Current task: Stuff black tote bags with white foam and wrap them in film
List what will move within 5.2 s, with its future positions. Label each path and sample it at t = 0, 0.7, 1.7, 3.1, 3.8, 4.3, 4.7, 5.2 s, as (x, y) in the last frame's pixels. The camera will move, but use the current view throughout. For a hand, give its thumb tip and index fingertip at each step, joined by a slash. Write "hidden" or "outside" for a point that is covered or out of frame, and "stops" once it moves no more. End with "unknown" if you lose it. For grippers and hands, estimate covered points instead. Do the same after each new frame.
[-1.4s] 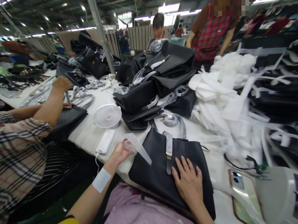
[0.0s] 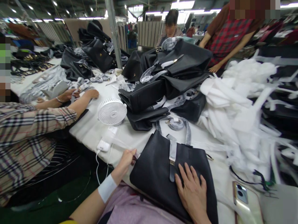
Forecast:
black tote bag: (170, 174) (171, 177) (176, 179) (177, 167) (175, 167) (174, 168) stops
left hand: (136, 147)/(135, 154) (176, 188)/(180, 172) (185, 184)/(178, 175) (187, 149)/(185, 150) (196, 155)/(195, 155) unknown
right hand: (176, 175)/(177, 164) (203, 182)/(199, 172) (215, 161)/(211, 160) (197, 144)/(193, 147) (199, 142)/(196, 146) (192, 141)/(194, 145) (197, 140)/(196, 145) (187, 155)/(187, 147)

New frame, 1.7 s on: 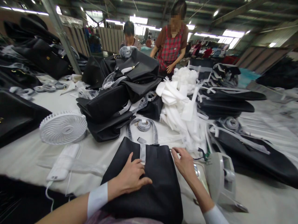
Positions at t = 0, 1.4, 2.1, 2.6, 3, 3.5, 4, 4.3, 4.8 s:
black tote bag: (144, 179) (145, 167) (145, 167) (145, 168) (144, 171) (143, 170) (141, 175) (141, 180) (141, 179)
left hand: (151, 181)/(147, 174) (154, 145)/(152, 148) (162, 149)/(161, 149) unknown
right hand: (173, 150)/(172, 150) (160, 139)/(158, 142) (161, 137)/(160, 141) (158, 137)/(161, 140) (161, 136)/(162, 140) (155, 151)/(155, 143) (154, 151)/(154, 143) (145, 182)/(140, 165) (145, 187)/(142, 175)

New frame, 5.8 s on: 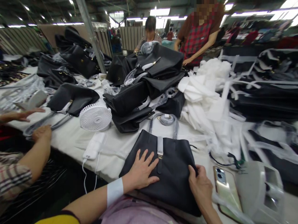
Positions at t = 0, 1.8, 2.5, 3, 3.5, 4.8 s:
black tote bag: (161, 171) (161, 165) (164, 168) (164, 168) (172, 169) (171, 168)
white foam piece: hidden (220, 154) (227, 183) (199, 167) (194, 165) (188, 163)
left hand: (158, 180)/(158, 159) (152, 172)/(157, 165) (183, 170)/(186, 167) (184, 169)/(183, 169) (187, 167)/(189, 159) (188, 163)/(190, 154)
right hand: (190, 165)/(192, 167) (229, 164)/(221, 161) (226, 188)/(221, 188) (197, 179)/(205, 191) (194, 181)/(193, 186) (191, 174)/(188, 178)

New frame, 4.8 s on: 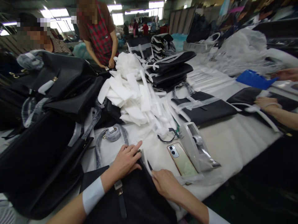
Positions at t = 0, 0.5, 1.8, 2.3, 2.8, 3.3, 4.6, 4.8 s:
black tote bag: (129, 196) (123, 201) (118, 201) (111, 206) (121, 202) (126, 203) (125, 195) (123, 199)
white foam piece: (147, 165) (157, 187) (159, 188) (148, 170) hidden hidden (151, 165) (149, 161)
left hand: (144, 169)/(142, 157) (156, 207)/(150, 180) (162, 208)/(157, 182) (148, 194)/(152, 168) (87, 210)/(78, 197) (96, 209)/(79, 200) (135, 161)/(137, 164) (140, 160)/(139, 156)
right hand: (153, 175)/(153, 179) (168, 203)/(164, 207) (161, 198)/(157, 187) (144, 192)/(145, 174) (156, 188)/(153, 175) (155, 184)/(160, 165) (155, 171)/(154, 176) (150, 167)/(149, 172)

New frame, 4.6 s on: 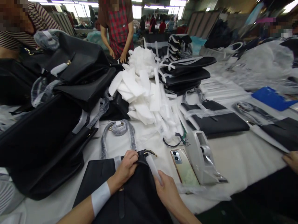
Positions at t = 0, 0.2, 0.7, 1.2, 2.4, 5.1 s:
black tote bag: (123, 193) (122, 197) (117, 201) (117, 204) (112, 203) (95, 193)
white foam piece: (153, 168) (151, 163) (162, 193) (160, 195) (156, 204) hidden
left hand: (138, 161)/(139, 164) (143, 161)/(142, 156) (152, 172)/(154, 169) (157, 187)/(159, 184) (163, 187)/(152, 190) (122, 170)/(126, 160)
right hand: (157, 175)/(154, 179) (152, 169)/(149, 174) (173, 215)/(176, 222) (164, 207)/(170, 216) (162, 209)/(158, 216) unknown

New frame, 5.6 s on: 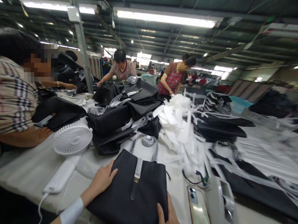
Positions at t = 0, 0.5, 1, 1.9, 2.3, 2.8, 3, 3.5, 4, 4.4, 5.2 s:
black tote bag: (133, 190) (143, 187) (144, 179) (133, 187) (131, 181) (133, 183) (133, 182) (132, 177) (136, 176) (134, 177) (140, 179)
white foam piece: hidden hidden (171, 135) (100, 150) (108, 167) (115, 168) (118, 170) (105, 174) (106, 189) (102, 192) hidden
left hand: (116, 169)/(114, 161) (127, 197)/(135, 181) (128, 194)/(133, 180) (97, 166)/(100, 158) (106, 169)/(107, 170) (114, 170)/(113, 174) (117, 175)/(114, 179) (108, 178)/(108, 179) (107, 198)/(102, 202) (95, 196)/(97, 195) (113, 186)/(110, 185)

